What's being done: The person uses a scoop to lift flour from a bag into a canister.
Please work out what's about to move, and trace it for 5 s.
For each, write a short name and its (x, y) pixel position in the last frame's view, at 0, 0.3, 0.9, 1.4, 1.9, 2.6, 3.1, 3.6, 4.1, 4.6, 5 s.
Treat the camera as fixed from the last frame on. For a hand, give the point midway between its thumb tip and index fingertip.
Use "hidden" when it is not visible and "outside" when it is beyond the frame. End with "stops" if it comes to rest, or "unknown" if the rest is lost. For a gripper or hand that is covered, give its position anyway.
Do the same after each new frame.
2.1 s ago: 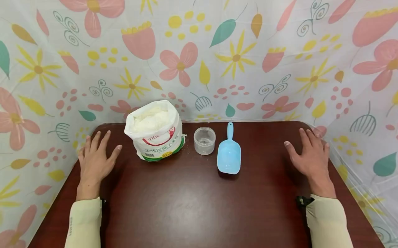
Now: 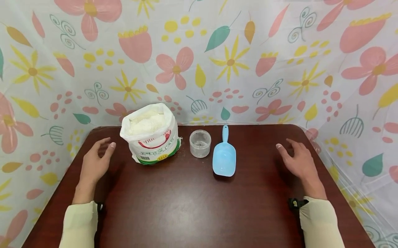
left hand: (118, 140) (119, 140) (123, 139) (127, 137) (136, 136) (146, 136) stops
right hand: (289, 143) (287, 143) (279, 139) (271, 137) (261, 134) (245, 129) (237, 131) (232, 134) stops

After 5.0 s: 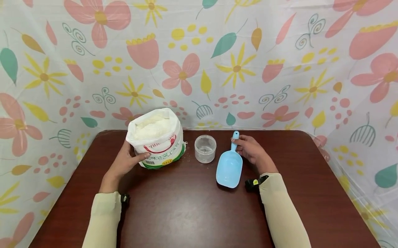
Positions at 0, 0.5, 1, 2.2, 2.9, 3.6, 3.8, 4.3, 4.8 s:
light blue plastic scoop: (230, 164) (229, 164) (231, 160) (225, 144) (215, 129) (203, 117) (199, 115) (188, 111) (183, 111)
right hand: (238, 139) (241, 139) (245, 134) (252, 119) (246, 107) (236, 100) (232, 97) (220, 92) (212, 90)

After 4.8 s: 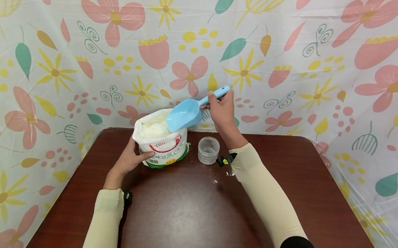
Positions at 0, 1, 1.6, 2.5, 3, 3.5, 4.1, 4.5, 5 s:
light blue plastic scoop: (191, 112) (184, 113) (180, 115) (175, 117) (172, 118) (171, 119) (170, 117) (171, 116) (173, 114)
right hand: (219, 92) (207, 91) (201, 94) (196, 98) (195, 100) (194, 101) (196, 100) (199, 98) (203, 95)

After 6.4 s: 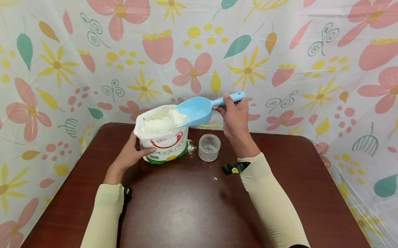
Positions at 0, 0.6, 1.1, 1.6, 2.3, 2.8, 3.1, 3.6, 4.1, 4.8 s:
light blue plastic scoop: (200, 110) (212, 116) (221, 120) (229, 126) (234, 130) (234, 132) (233, 132) (232, 132) stops
right hand: (234, 95) (245, 102) (256, 108) (263, 113) (267, 119) (265, 119) (263, 119) (261, 119) (259, 119) (255, 117)

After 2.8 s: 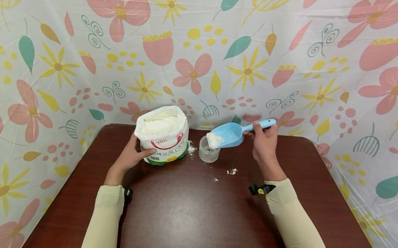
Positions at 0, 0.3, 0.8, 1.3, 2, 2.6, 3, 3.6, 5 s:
light blue plastic scoop: (234, 133) (234, 133) (232, 133) (231, 133) (230, 133) (227, 132) (225, 132) (222, 132) (215, 132)
right hand: (265, 120) (263, 120) (261, 120) (259, 120) (255, 117) (249, 117) (245, 118) (240, 119) (224, 126)

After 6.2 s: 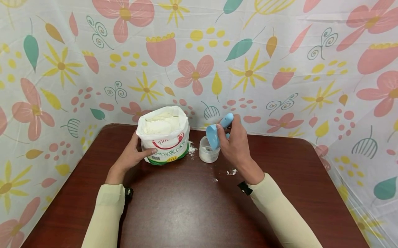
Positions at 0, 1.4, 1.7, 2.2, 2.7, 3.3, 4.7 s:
light blue plastic scoop: (216, 132) (223, 133) (224, 133) (225, 129) (223, 127) (218, 120) (200, 114)
right hand: (227, 123) (240, 121) (245, 119) (251, 114) (254, 111) (251, 104) (231, 99)

